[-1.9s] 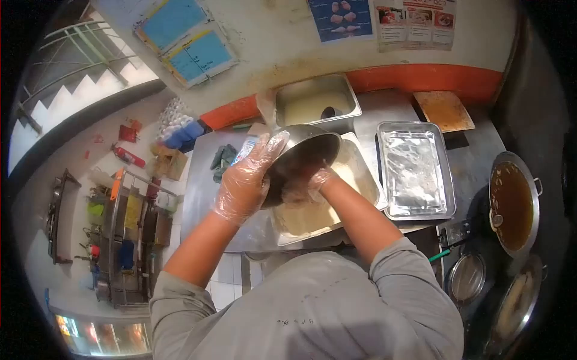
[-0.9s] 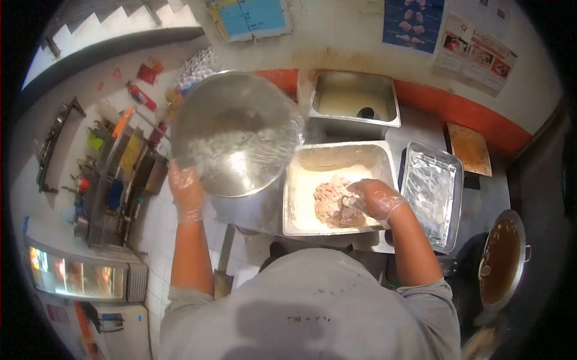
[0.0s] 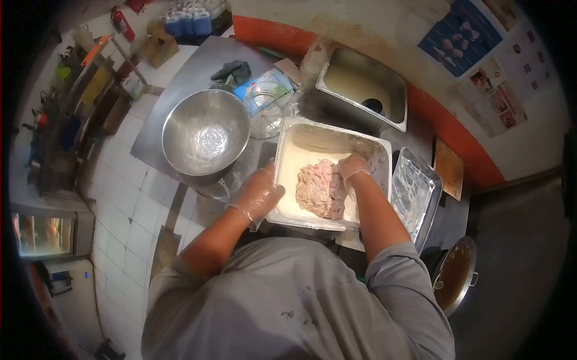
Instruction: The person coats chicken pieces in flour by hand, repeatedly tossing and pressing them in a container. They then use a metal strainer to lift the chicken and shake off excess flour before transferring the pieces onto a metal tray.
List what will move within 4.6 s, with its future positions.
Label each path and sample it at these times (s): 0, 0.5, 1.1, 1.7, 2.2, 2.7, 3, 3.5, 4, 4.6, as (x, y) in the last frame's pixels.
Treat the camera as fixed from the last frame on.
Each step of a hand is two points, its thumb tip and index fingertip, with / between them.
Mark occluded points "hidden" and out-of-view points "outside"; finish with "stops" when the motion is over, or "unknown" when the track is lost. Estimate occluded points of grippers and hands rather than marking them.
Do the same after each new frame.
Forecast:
pile of raw chicken pieces: (322, 189) (311, 196) (321, 194) (319, 178) (328, 169) (322, 178) (322, 178) (323, 169) (313, 186) (350, 171)
left hand: (281, 186)/(278, 168) (273, 168)/(275, 151) (319, 204)/(318, 186) (294, 206)/(287, 197) (316, 173)/(322, 142) (301, 166)/(304, 150) (319, 190)/(318, 164) (324, 174)/(322, 151) (299, 197)/(303, 190) (331, 174)/(337, 159)
right hand: (340, 163)/(350, 160) (291, 171)/(295, 169) (317, 217)/(328, 202) (319, 217)/(325, 216) (339, 185)/(351, 165) (348, 182)/(352, 183) (323, 190)/(329, 182) (325, 182)/(332, 169) (333, 195)/(330, 191) (370, 180)/(379, 168)

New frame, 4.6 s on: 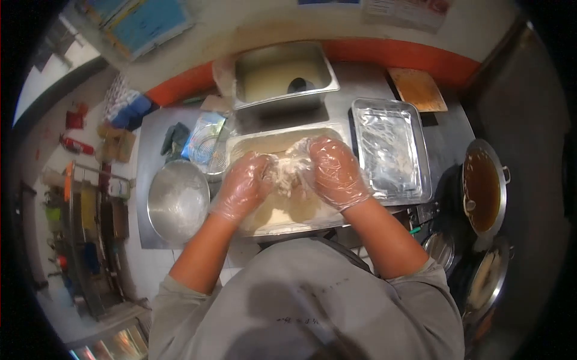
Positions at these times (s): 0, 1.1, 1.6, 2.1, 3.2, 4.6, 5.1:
pile of raw chicken pieces: (289, 168) (301, 183) (303, 183) (297, 185) (290, 188) (280, 173) (289, 182)
left hand: (275, 182)/(273, 165) (294, 203)/(292, 162) (288, 197)/(289, 180) (294, 192)/(284, 173) (286, 204)/(272, 180) (285, 170)/(269, 158) (279, 207)/(279, 174)
right hand: (307, 167)/(310, 150) (407, 215)/(403, 212) (407, 215)/(407, 221) (416, 214)/(419, 212) (306, 201)/(311, 183) (287, 179)/(293, 166) (310, 199)/(311, 188)

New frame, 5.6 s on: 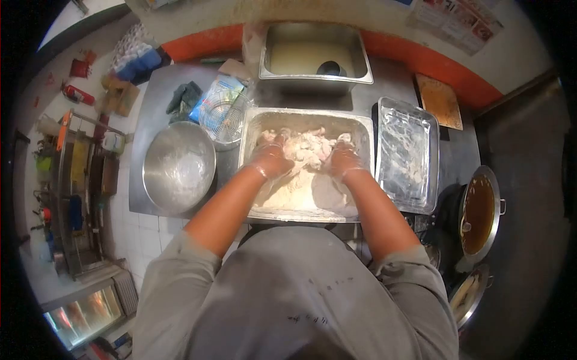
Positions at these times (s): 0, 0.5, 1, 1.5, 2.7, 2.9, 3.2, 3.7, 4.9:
pile of raw chicken pieces: (307, 150) (303, 166) (306, 155) (302, 148) (305, 144) (307, 151) (302, 156) (309, 151) (304, 163)
left hand: (292, 164)/(283, 132) (283, 165)/(276, 148) (295, 200)/(296, 163) (298, 165)/(289, 145) (281, 153)/(274, 136) (287, 160)/(278, 139) (284, 183)/(289, 154) (290, 157)/(301, 143) (287, 163)/(282, 159)
right hand: (321, 165)/(331, 149) (326, 166)/(330, 153) (302, 206)/(309, 193) (305, 162)/(312, 145) (347, 136)/(346, 134) (340, 150)/(342, 145) (312, 181)/(320, 170) (328, 157)/(337, 139) (330, 151)/(331, 148)

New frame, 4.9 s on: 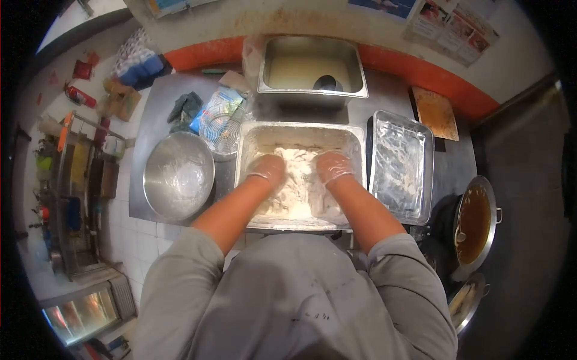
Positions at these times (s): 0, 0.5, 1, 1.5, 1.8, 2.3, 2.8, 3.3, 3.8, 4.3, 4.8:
pile of raw chicken pieces: (299, 175) (296, 168) (309, 163) (304, 167) (306, 163) (309, 167) (300, 169) (298, 173) stops
left hand: (283, 175)/(278, 171) (277, 173)/(285, 165) (283, 161)/(294, 151) (272, 169)/(275, 166) (291, 182)/(296, 163) (292, 171)/(286, 163) (283, 153)/(282, 138) (300, 180)/(288, 154) (283, 173)/(274, 142) (286, 177)/(280, 157) (292, 179)/(285, 166)
right hand: (325, 165)/(326, 161) (314, 176)/(313, 173) (305, 176)/(307, 171) (337, 169)/(340, 167) (321, 164)/(322, 156) (324, 182)/(326, 163) (320, 178)/(326, 166) (303, 175)/(311, 160) (325, 167)/(328, 150) (318, 176)/(321, 161) (315, 182)/(320, 163)

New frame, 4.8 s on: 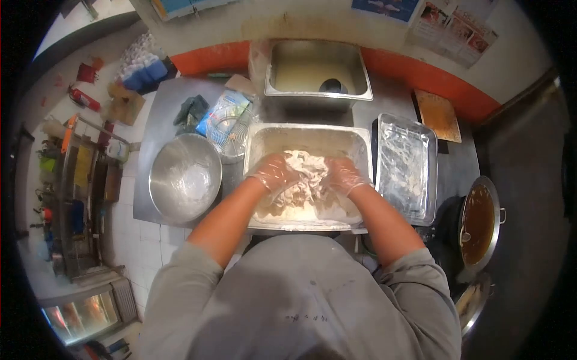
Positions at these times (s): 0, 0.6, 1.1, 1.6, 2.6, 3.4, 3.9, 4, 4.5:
left hand: (299, 180)/(292, 167) (304, 172)/(306, 167) (294, 155)/(301, 150) (291, 188)/(289, 177) (285, 170)/(285, 162) (301, 170)/(298, 164) (309, 183)/(312, 166) (305, 187)/(306, 177) (296, 168)/(278, 151)
right hand: (322, 182)/(327, 164) (322, 182)/(323, 176) (327, 170)/(328, 167) (323, 164)/(324, 151) (338, 172)/(332, 167) (329, 177)/(328, 175) (327, 178)/(327, 172) (332, 173)/(331, 166) (328, 165)/(336, 154)

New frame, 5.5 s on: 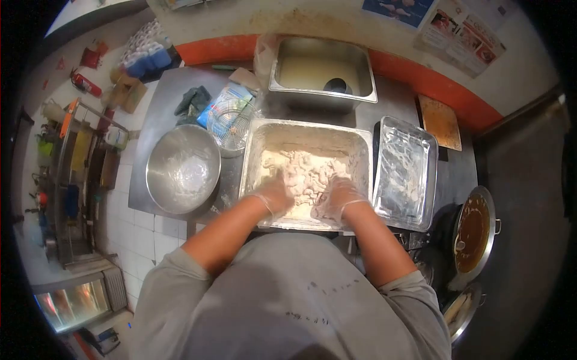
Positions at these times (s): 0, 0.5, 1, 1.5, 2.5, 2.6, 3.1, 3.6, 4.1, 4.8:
pile of raw chicken pieces: (307, 176) (311, 173) (304, 168) (305, 159) (304, 165) (304, 173) (307, 168) (308, 177) (305, 180) (319, 184)
left hand: (293, 199)/(282, 166) (297, 172)/(291, 154) (300, 214)/(288, 176) (302, 172)/(283, 143) (304, 198)/(297, 167) (304, 193)/(298, 172) (294, 176)/(293, 166) (274, 156)/(274, 150) (284, 133)/(286, 128) (294, 181)/(290, 173)
right hand: (329, 197)/(336, 180) (329, 176)/(330, 154) (307, 215)/(310, 203) (311, 173)/(324, 150) (316, 197)/(319, 183) (312, 193)/(315, 180) (316, 183)/(320, 171) (343, 183)/(344, 183) (313, 183)/(316, 172) (357, 182)/(353, 166)

